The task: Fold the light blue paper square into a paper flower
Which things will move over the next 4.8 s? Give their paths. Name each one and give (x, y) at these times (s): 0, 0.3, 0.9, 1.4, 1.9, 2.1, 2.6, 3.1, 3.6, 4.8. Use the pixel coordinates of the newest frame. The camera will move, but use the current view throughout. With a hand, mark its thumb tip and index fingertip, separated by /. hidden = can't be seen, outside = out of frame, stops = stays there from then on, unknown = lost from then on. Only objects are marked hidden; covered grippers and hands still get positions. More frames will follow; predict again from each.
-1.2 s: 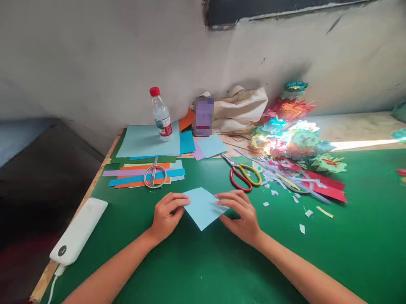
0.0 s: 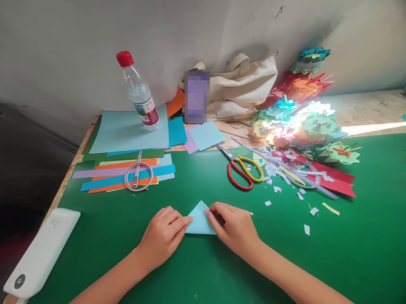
left hand: (183, 223)/(192, 220) (186, 228)/(194, 219) (186, 229)/(194, 219) (187, 229)/(194, 220) (202, 251)/(209, 230) (200, 252)/(208, 230) (199, 253)/(208, 228) (196, 253)/(208, 228) (208, 267)/(207, 228) (201, 262)/(189, 228)
right hand: (209, 210)/(213, 218) (209, 209)/(214, 215) (209, 209)/(213, 214) (210, 209)/(212, 213) (209, 209)/(212, 215) (209, 209)/(212, 214) (211, 206)/(212, 212) (210, 205)/(212, 211) (209, 213)/(207, 214) (219, 256)/(227, 232)

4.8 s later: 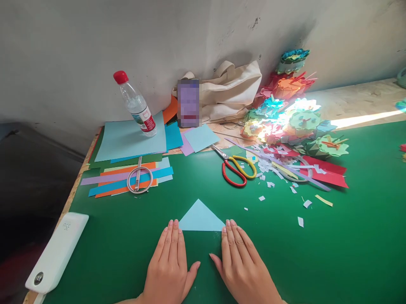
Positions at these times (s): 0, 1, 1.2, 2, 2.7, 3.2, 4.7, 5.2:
light blue paper square: (200, 218) (199, 215) (199, 216) (199, 232) (200, 221) stops
left hand: (199, 255)/(186, 224) (181, 224)/(182, 217) (178, 222)/(180, 221) (180, 236)/(192, 222) (179, 232)/(179, 228) (193, 259)/(200, 233) (195, 263)/(201, 233) (200, 270)/(203, 233)
right hand: (215, 250)/(223, 227) (211, 225)/(213, 214) (213, 227)/(210, 222) (216, 245)/(204, 238) (207, 216)/(211, 219) (208, 216)/(206, 212) (214, 213)/(214, 209) (212, 225)/(209, 221)

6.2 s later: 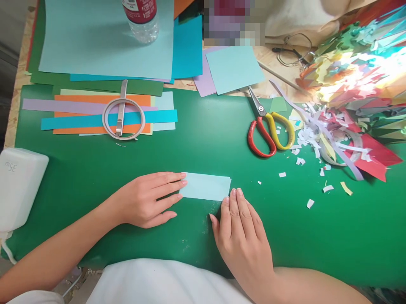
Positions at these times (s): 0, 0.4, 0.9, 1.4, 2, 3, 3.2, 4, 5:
light blue paper square: (206, 187) (205, 186) (204, 184) (202, 202) (191, 215) (207, 187) (207, 187) (200, 186) (201, 184)
left hand: (175, 210)/(179, 198) (174, 203)/(177, 198) (177, 190)/(184, 179) (176, 193)/(183, 195) (176, 198)/(183, 196) (176, 199)/(193, 193) (180, 201)/(194, 194) (178, 194)/(185, 193) (186, 211)/(199, 194)
right hand: (211, 212)/(225, 199) (211, 193)/(232, 173) (211, 194)/(220, 178) (215, 214)/(207, 212) (208, 223)/(198, 216) (208, 209)/(208, 214) (210, 206)/(211, 212) (209, 190)/(213, 193) (204, 177)/(210, 179)

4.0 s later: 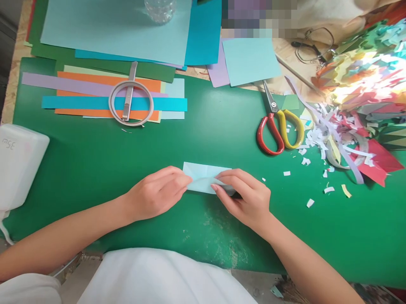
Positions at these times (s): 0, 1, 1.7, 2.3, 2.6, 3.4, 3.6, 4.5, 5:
left hand: (183, 185)/(192, 184) (189, 202)/(204, 186) (188, 202)/(204, 187) (187, 201)/(204, 187) (191, 209)/(205, 188) (192, 216)/(206, 187) (191, 216)/(207, 187) (190, 221)/(205, 190) (192, 216)/(196, 189)
right hand: (215, 183)/(219, 186) (210, 170)/(216, 173) (220, 169)/(224, 173) (221, 168)/(223, 173) (220, 168)/(223, 173) (211, 180)/(217, 177) (211, 180)/(216, 178) (201, 200)/(206, 184) (203, 201)/(207, 185)

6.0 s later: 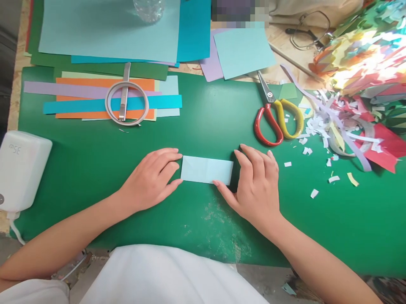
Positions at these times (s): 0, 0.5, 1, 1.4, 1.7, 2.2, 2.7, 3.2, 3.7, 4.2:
left hand: (180, 177)/(178, 172) (177, 176)/(186, 174) (179, 182)/(190, 180) (183, 194)/(191, 180) (183, 188)/(189, 181) (187, 191)/(180, 187) (185, 184)/(181, 184) (186, 189)/(195, 184) (195, 205)/(202, 188) (193, 204)/(204, 186)
right hand: (213, 179)/(235, 152) (218, 187)/(218, 191) (218, 189)/(210, 183) (206, 198)/(204, 196) (209, 189)/(212, 192) (207, 192)/(216, 196) (210, 180)/(218, 186) (211, 174)/(222, 185) (211, 172)/(220, 183) (210, 171)/(219, 181)

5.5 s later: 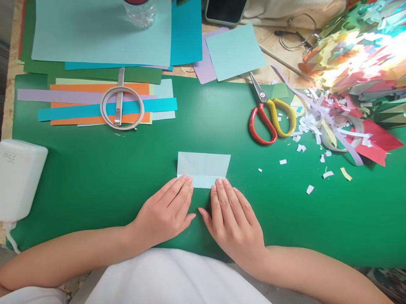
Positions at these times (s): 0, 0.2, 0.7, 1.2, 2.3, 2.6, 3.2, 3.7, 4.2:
light blue paper square: (203, 170) (202, 170) (203, 171) (203, 168) (205, 178) (204, 182) (206, 188) (207, 182) (206, 177)
left hand: (196, 211)/(194, 185) (192, 206)/(186, 185) (187, 201)/(179, 185) (179, 181)/(176, 185) (183, 192)/(192, 183) (181, 187)/(193, 179) (180, 191)/(195, 186) (183, 195)/(194, 182) (181, 198)/(194, 181)
right hand: (199, 207)/(214, 186) (199, 205)/(220, 187) (200, 202)/(220, 190) (227, 171)/(228, 163) (217, 182)/(210, 182) (212, 193)/(214, 201) (211, 204)/(205, 203) (207, 196)/(208, 194) (213, 183)/(218, 189)

